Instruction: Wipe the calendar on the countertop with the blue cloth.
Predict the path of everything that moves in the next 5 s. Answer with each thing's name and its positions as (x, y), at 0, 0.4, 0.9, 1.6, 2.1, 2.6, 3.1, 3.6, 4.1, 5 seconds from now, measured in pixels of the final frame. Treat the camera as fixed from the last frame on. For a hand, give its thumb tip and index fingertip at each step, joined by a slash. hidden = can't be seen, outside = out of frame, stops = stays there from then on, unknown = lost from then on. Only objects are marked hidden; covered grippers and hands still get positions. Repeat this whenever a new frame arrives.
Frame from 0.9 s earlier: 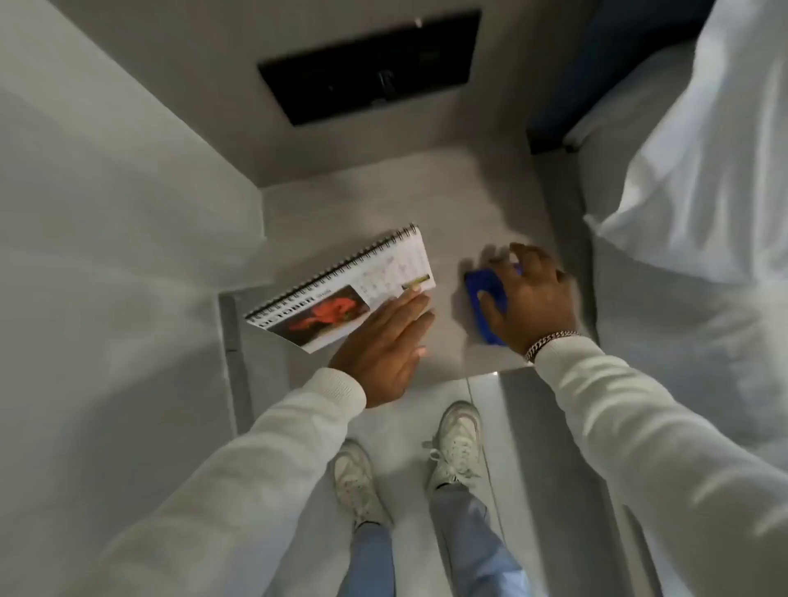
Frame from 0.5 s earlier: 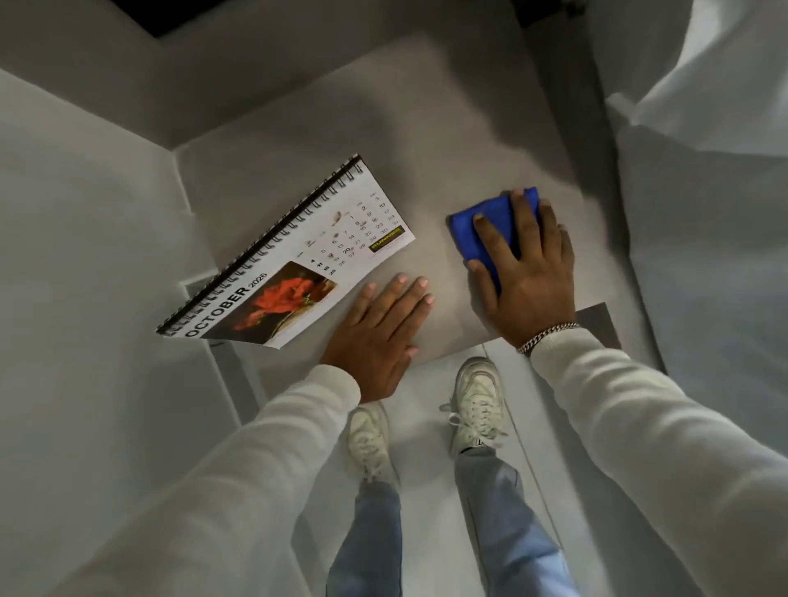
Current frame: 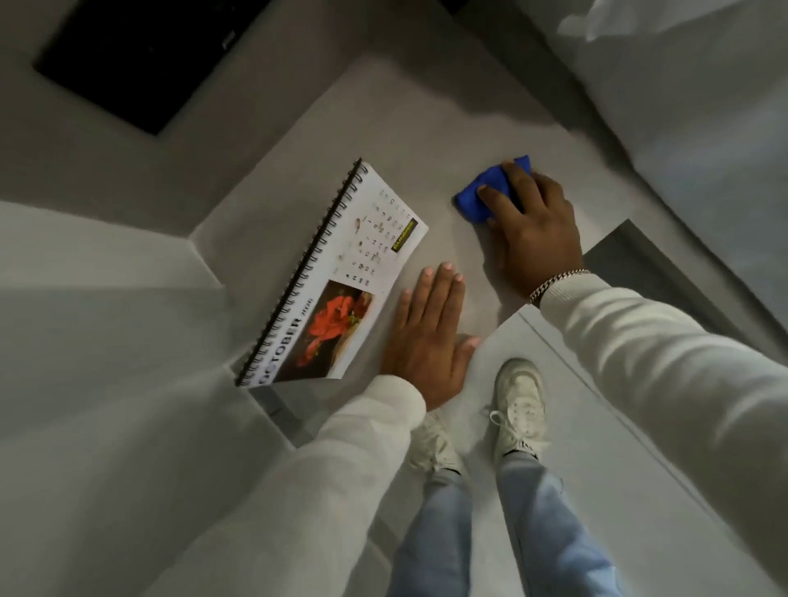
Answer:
folded blue cloth: (492, 192) (490, 264) (385, 341) (358, 307) (359, 310) (365, 292) (364, 278) (373, 266) (377, 248) (385, 274)
left hand: (474, 336)/(456, 279) (376, 328)/(342, 232) (355, 308)/(320, 212) (352, 305)/(322, 211) stops
right hand: (497, 221)/(495, 191) (488, 290)/(476, 256) (370, 338)/(384, 301) (348, 305)/(370, 269) (351, 303)/(375, 269) (356, 290)/(383, 256) (355, 277)/(383, 241) (365, 261)/(394, 229) (371, 253)/(405, 221) (386, 277)/(404, 245)

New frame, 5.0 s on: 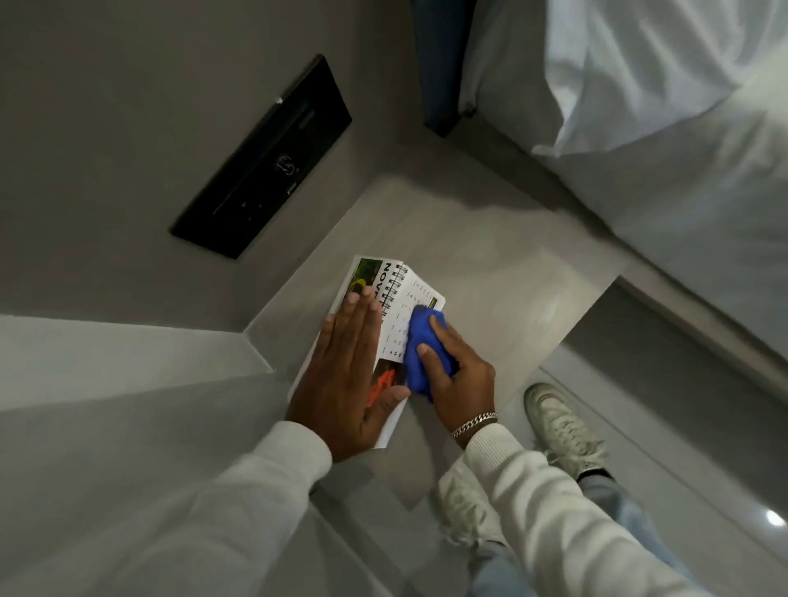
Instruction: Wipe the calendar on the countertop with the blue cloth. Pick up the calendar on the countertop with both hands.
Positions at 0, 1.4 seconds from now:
spiral-bound desk calendar: (388, 351) (365, 357)
folded blue cloth: (427, 348) (513, 294)
left hand: (404, 376)/(373, 305) (287, 437)/(311, 420)
right hand: (422, 349)/(434, 319) (410, 263)/(398, 252)

